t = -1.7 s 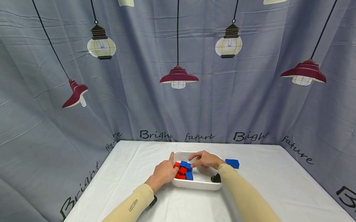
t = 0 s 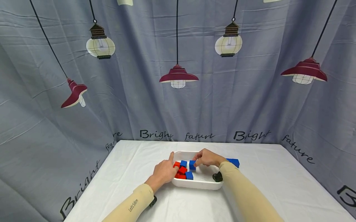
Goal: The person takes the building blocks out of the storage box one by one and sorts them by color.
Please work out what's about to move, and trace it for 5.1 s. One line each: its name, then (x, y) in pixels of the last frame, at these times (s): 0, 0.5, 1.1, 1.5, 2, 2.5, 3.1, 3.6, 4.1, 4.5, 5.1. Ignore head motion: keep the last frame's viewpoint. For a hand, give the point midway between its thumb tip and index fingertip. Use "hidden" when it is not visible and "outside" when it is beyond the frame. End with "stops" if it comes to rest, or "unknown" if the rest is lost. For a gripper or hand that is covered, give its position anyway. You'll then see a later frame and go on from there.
blue cube block: (192, 165) (196, 161) (205, 157) (211, 155) (221, 153) (228, 153) (238, 156) (243, 158) (244, 162) stops
right hand: (198, 165) (201, 161) (211, 156) (216, 153) (226, 152) (234, 152) (243, 154) (249, 157) (251, 161) (248, 162) (247, 162)

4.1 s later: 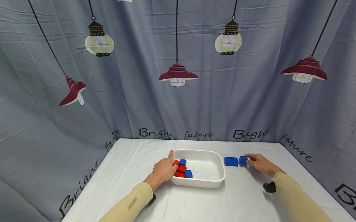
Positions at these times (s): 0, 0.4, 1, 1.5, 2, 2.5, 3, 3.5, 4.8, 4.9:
right hand: (250, 160) (247, 161) (247, 161) (245, 161) (238, 157) (229, 154) (219, 153) (209, 156) (197, 164) (197, 164)

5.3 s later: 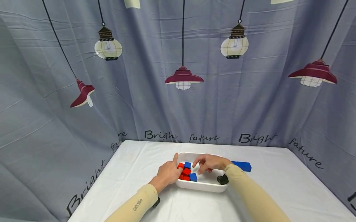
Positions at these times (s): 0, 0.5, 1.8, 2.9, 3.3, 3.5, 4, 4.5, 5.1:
blue cube block: (193, 177) (193, 177) (193, 175) (204, 165) (213, 159) (218, 158) (229, 155) (240, 156) (251, 159)
right hand: (200, 171) (200, 175) (200, 174) (210, 164) (220, 158) (225, 156) (236, 153) (248, 154) (259, 158)

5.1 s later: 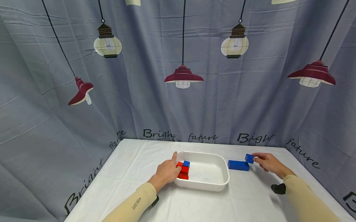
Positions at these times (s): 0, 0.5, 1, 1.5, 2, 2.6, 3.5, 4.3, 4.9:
blue cube block: (250, 158) (253, 163) (252, 166) stops
right hand: (257, 158) (261, 161) (260, 165) (260, 166) (254, 161) (238, 157) (220, 154) (204, 154) (198, 157)

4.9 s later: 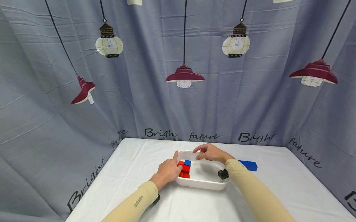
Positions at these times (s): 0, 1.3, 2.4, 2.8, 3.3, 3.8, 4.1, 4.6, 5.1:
blue cube block: (187, 163) (187, 163) (188, 162) (188, 162) (190, 164) (194, 164) (199, 161) (207, 157) (221, 154)
right hand: (199, 156) (194, 163) (194, 162) (194, 163) (196, 164) (200, 163) (204, 160) (212, 155) (226, 154)

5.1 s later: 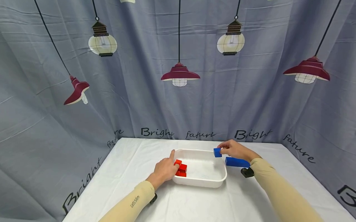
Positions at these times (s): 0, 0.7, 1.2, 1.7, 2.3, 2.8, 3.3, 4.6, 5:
blue cube block: (217, 152) (234, 151) (244, 152) (253, 156) (256, 163) (255, 163) (256, 163) hidden hidden
right hand: (223, 151) (240, 150) (250, 152) (260, 155) (263, 161) (261, 162) (261, 161) (231, 151) (219, 150)

